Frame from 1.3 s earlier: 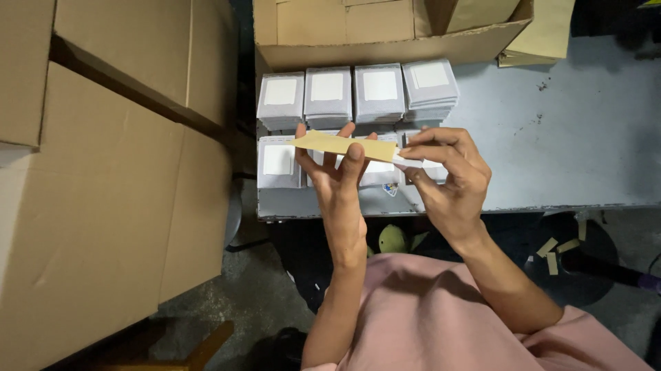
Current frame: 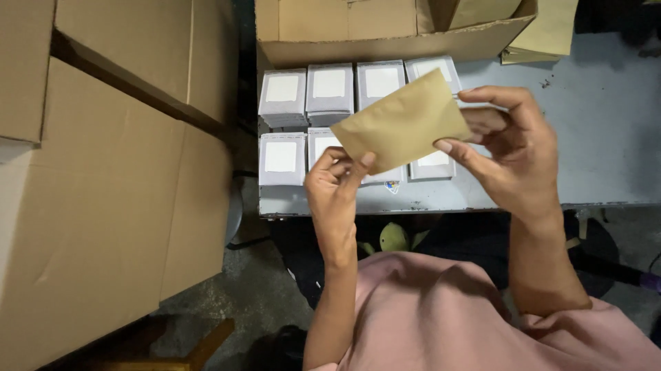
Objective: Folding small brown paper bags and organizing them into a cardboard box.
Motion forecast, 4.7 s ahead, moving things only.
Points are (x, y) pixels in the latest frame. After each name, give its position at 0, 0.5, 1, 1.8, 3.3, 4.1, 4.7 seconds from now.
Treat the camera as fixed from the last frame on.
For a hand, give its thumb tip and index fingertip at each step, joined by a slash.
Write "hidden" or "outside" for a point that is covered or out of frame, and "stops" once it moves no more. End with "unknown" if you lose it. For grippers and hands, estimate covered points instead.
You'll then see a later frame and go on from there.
small brown paper bag: (401, 124) (415, 134) (425, 120) (396, 127) outside stops
left hand: (373, 155)/(361, 158) (394, 163)/(385, 170) (380, 169)/(379, 152) (353, 111)/(357, 104) outside outside outside
right hand: (438, 149)/(466, 100) (426, 148)/(430, 109) (443, 112)/(432, 88) (418, 97)/(403, 94) outside outside outside

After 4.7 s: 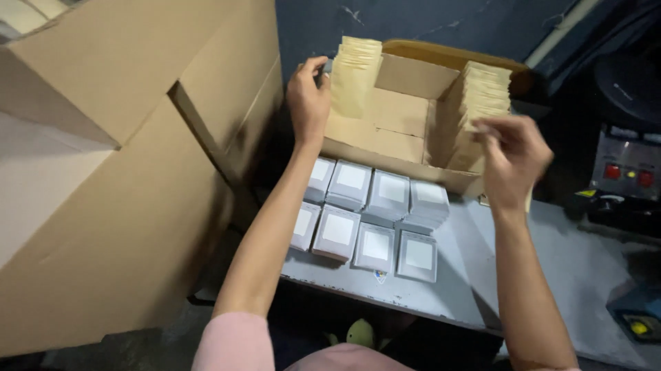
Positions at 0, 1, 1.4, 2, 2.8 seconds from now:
small brown paper bag: (515, 182) (515, 182) (518, 174) (512, 178) (429, 261)
left hand: (323, 77)/(327, 61) (435, 206)/(431, 193) (442, 216)/(436, 203) (453, 240)/(449, 225) (414, 265)/(411, 270)
right hand: (488, 130)/(483, 126) (512, 198)/(510, 185) (523, 197)/(515, 189) (514, 206)/(511, 200) (468, 261)/(467, 263)

